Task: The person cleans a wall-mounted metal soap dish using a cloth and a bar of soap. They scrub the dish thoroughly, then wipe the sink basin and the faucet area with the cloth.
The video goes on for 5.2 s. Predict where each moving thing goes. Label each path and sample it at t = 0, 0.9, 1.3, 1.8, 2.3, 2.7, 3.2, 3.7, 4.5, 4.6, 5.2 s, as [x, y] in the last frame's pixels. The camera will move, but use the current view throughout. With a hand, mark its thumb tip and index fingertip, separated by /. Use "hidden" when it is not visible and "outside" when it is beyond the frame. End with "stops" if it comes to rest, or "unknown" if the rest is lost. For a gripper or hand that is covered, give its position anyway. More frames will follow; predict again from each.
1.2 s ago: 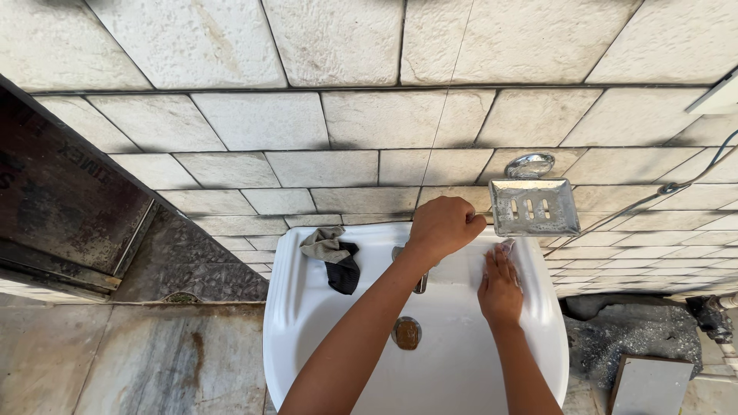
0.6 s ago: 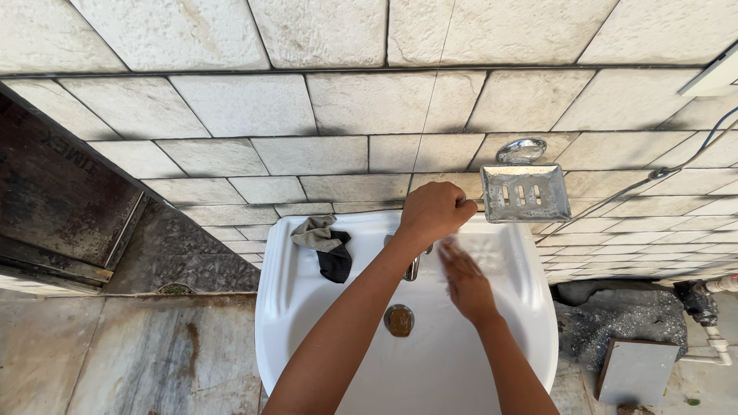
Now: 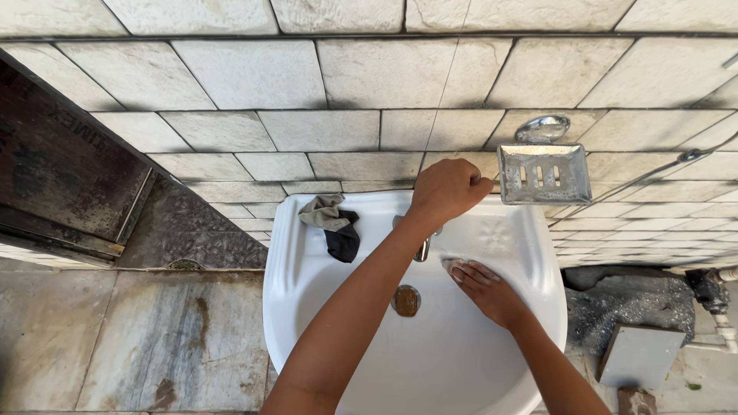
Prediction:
pale pink cloth: [461, 270] [473, 293] [478, 303] [443, 317] [408, 332] [423, 333] [459, 294] [469, 294] [469, 332] stops
right hand: [472, 291]/[453, 272] [360, 379]/[370, 344] [479, 350]/[476, 306] [336, 369]/[331, 334] [401, 383]/[405, 346] [455, 356]/[421, 345] [451, 332]/[453, 296] [479, 323]/[466, 296] [417, 300]/[422, 278] [419, 297]/[420, 278] [450, 314]/[435, 289]

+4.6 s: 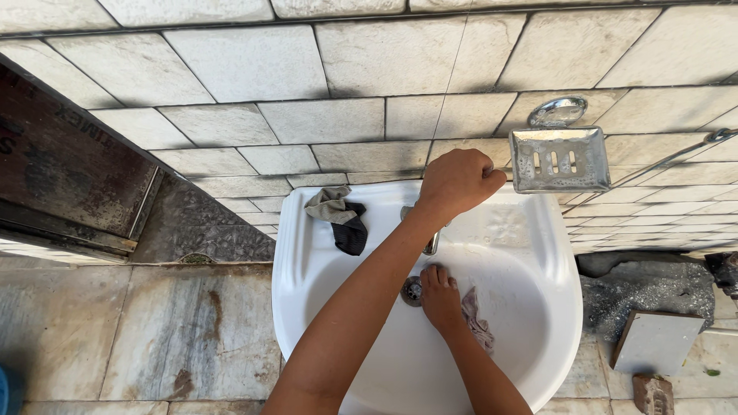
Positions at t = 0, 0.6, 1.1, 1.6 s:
right hand: [425, 293]/[426, 274] [456, 310]/[441, 284] [471, 321]/[459, 299] [417, 284]/[416, 275]

